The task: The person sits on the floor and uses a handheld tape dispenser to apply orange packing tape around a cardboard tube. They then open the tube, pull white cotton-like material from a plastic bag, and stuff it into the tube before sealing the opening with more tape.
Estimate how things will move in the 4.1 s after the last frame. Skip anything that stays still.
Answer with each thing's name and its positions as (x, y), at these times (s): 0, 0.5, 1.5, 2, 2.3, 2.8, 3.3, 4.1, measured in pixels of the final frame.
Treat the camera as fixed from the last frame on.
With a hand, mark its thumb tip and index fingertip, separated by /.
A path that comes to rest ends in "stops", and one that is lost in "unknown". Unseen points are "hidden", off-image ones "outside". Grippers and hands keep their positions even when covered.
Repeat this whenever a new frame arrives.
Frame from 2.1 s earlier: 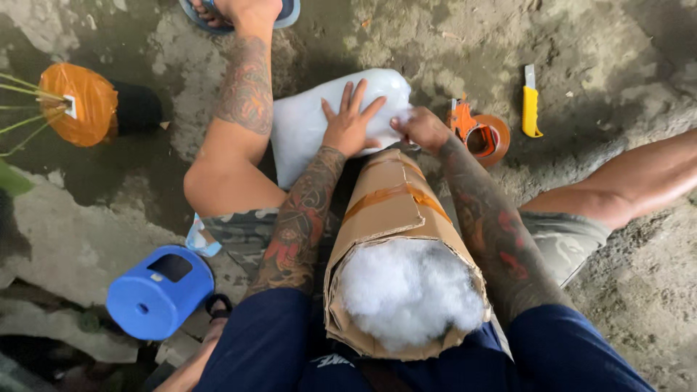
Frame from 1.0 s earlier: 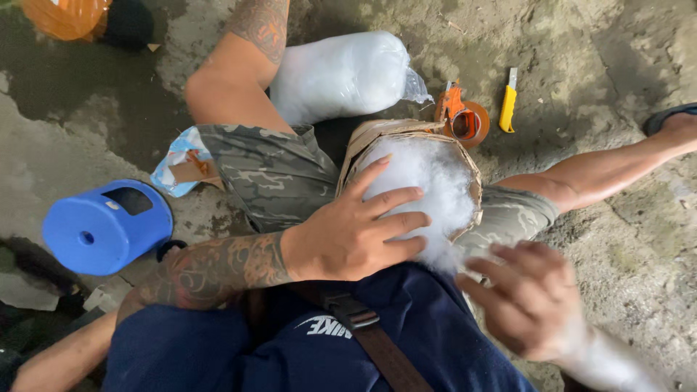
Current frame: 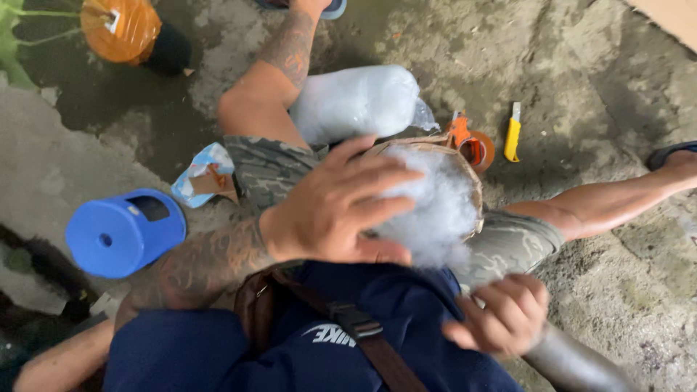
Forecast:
cardboard tube: (425, 191) (425, 191) (429, 176) (418, 191) (425, 186) (458, 191) (447, 193) (407, 225)
orange tape dispenser: (472, 146) (472, 146) (472, 146) (472, 146) (472, 146) (472, 146) (465, 151) (561, 173)
left hand: (409, 270)/(421, 208) (393, 262)/(432, 181) (401, 234)/(411, 163) (385, 186)/(387, 144) (404, 202)/(419, 161) (442, 216)/(454, 205) (442, 204)/(451, 190) (548, 163)/(592, 94)
right hand: (430, 317)/(457, 287) (437, 320)/(457, 252) (483, 168)/(496, 129) (477, 207)/(456, 171) (439, 250)/(441, 198) (461, 191)/(465, 163) (431, 148)/(456, 152) (533, 217)/(566, 178)

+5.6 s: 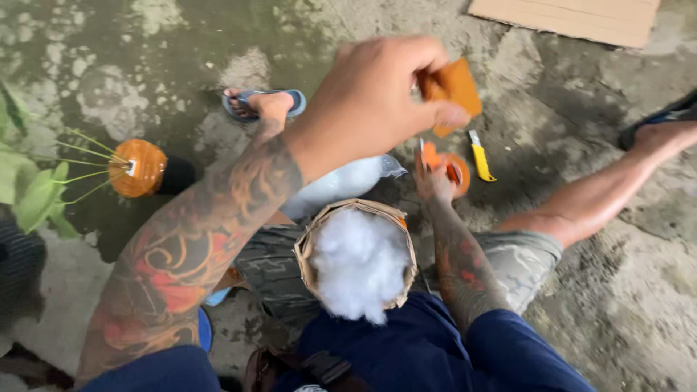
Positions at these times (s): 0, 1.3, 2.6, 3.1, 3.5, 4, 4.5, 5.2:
cardboard tube: (355, 256) (355, 256) (352, 245) (346, 244) (350, 259) (363, 258) stops
orange tape dispenser: (446, 171) (438, 191) stops
short orange tape strip: (454, 93) (446, 186) (408, 219) (418, 215) (424, 208) (422, 217) (429, 212) (427, 223)
left hand: (460, 110)/(439, 85) (381, 180)/(379, 133) (407, 273)/(390, 255) (408, 275)/(399, 256) (391, 212)/(398, 187) (400, 235)/(407, 212) (398, 229)/(406, 209) (393, 236)/(402, 218)
right hand: (436, 176)/(411, 146) (508, 192)/(519, 189) (405, 230)/(412, 201) (407, 223)/(423, 197) (416, 221)/(431, 193) (412, 232)/(429, 196) (418, 251)/(455, 193) (426, 253)/(441, 261)

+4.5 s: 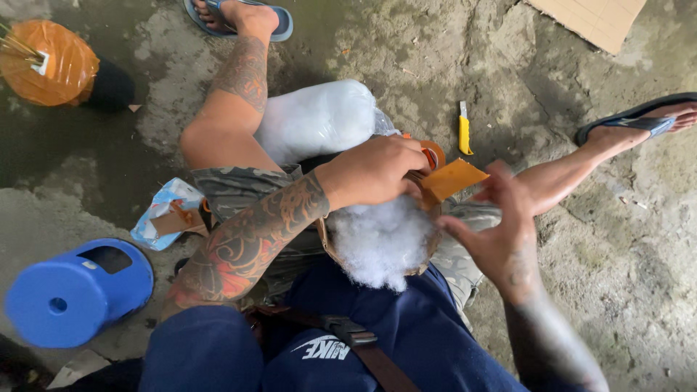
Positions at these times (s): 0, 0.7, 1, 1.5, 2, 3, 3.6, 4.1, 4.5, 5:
cardboard tube: (378, 218) (380, 218) (382, 219) (382, 222) (383, 220) (392, 222) (376, 222) (419, 202) (408, 198) (416, 193)
short orange tape strip: (451, 181) (444, 190) (445, 185) (446, 180) (441, 188) (432, 170) (417, 182) (420, 194) (388, 197) (401, 201)
left hand: (414, 193)/(427, 174) (408, 199)/(417, 182) (411, 188)/(416, 181) (405, 181)/(403, 181) (413, 186)/(413, 165) (407, 195)/(427, 181) (411, 202)/(410, 196) (403, 201)/(418, 198) (391, 206)/(407, 204) (404, 207)/(411, 205)
right hand: (436, 218)/(491, 167) (434, 219)/(446, 228) (436, 220)/(449, 213) (418, 199)/(427, 179) (424, 196)/(431, 188) (429, 169)/(422, 175) (403, 190)/(406, 193) (442, 193)/(443, 166) (386, 186)/(382, 183) (393, 198)/(384, 189)

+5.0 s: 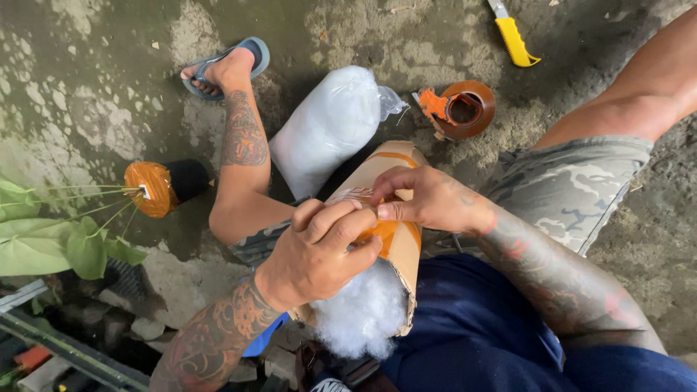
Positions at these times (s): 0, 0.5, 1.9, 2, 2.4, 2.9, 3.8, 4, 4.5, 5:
cardboard tube: (370, 234) (364, 230) (370, 239) (370, 240) (367, 247) (360, 259) (356, 243) (367, 237) (327, 274) (350, 256)
wad of white cotton stuffing: (359, 309) (359, 309) (359, 309) (359, 309) (359, 309) (359, 309) (359, 309) (359, 309) (359, 309) (350, 276)
left hand: (369, 249)/(374, 246) (368, 251)/(370, 248) (365, 241)/(370, 223) (364, 243)/(370, 225) (367, 223)/(373, 206) (371, 261)/(323, 161) (292, 225)/(284, 180) (287, 211)/(293, 186) (296, 252)/(266, 215) (302, 239)/(301, 215)
right hand: (381, 221)/(375, 207) (393, 207)/(400, 210) (391, 225)/(414, 228) (394, 220)/(417, 222) (380, 285)/(390, 220) (390, 230)/(402, 208) (377, 199)/(370, 182) (405, 185)/(405, 164) (360, 198)/(364, 158) (363, 250)/(341, 230)

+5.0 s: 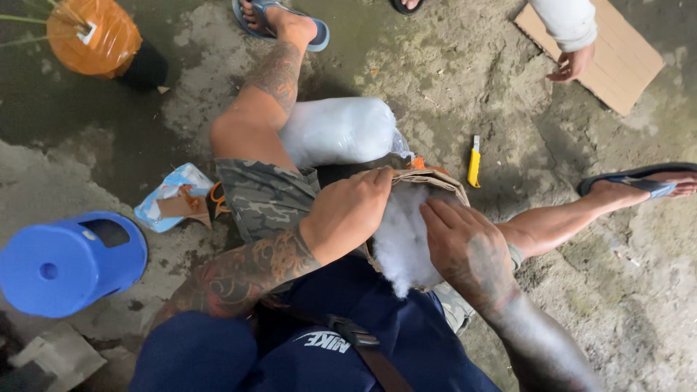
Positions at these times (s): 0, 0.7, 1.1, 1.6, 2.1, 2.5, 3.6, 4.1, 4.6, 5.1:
cardboard tube: (414, 223) (422, 220) (414, 224) (424, 229) (424, 229) (424, 229) (409, 176) (416, 175) stops
orange tape dispenser: (425, 166) (425, 166) (425, 166) (425, 166) (425, 166) (425, 166) hidden hidden hidden (444, 182)
wad of white cotton stuffing: (405, 237) (416, 225) (414, 222) (421, 233) (418, 230) (425, 179) stops
left hand: (379, 191)/(383, 174) (396, 214)/(400, 175) (391, 301)/(394, 257) (375, 291)/(388, 255) (383, 265)/(422, 200) (358, 230)/(325, 137) (406, 130)/(411, 104) (425, 114)/(422, 107) (421, 124)/(456, 83) (271, 107)/(274, 119)
right hand: (426, 224)/(425, 201) (408, 277)/(416, 238) (413, 291)/(424, 250) (534, 248)/(523, 219) (396, 318)/(408, 276) (494, 240)/(497, 206) (458, 193)/(462, 163) (473, 154)/(473, 134) (464, 150)/(458, 139) (430, 169)/(427, 176)

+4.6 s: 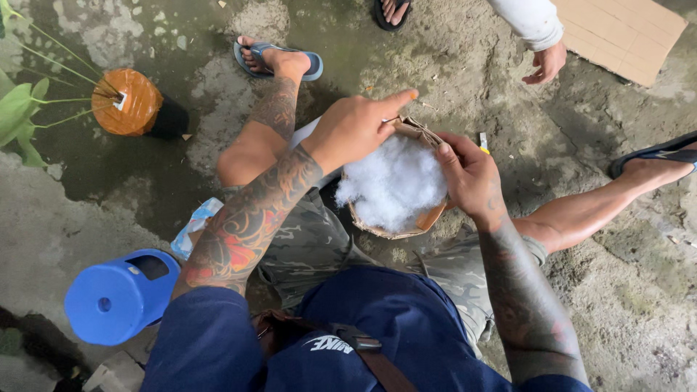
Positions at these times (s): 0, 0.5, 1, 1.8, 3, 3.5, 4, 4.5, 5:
orange tape dispenser: hidden (450, 184) (473, 182) (528, 177) (525, 122) (523, 212) (521, 177) (486, 187) (461, 194)
long orange tape strip: hidden hidden hidden hidden (495, 20) (457, 72) (514, 79) (636, 192) (650, 212)
left hand: (394, 130)/(418, 87) (257, 137)/(262, 147) (334, 189)/(329, 176) (363, 232)/(377, 174) (493, 18)/(479, 24) unknown
right hand: (442, 149)/(437, 139) (435, 173)/(434, 181) (416, 157)/(406, 164) (545, 195)/(536, 180) (536, 168)/(562, 138) (515, 223)/(530, 210) (507, 175)/(514, 182) (474, 148)/(485, 152) (448, 155)/(435, 162)

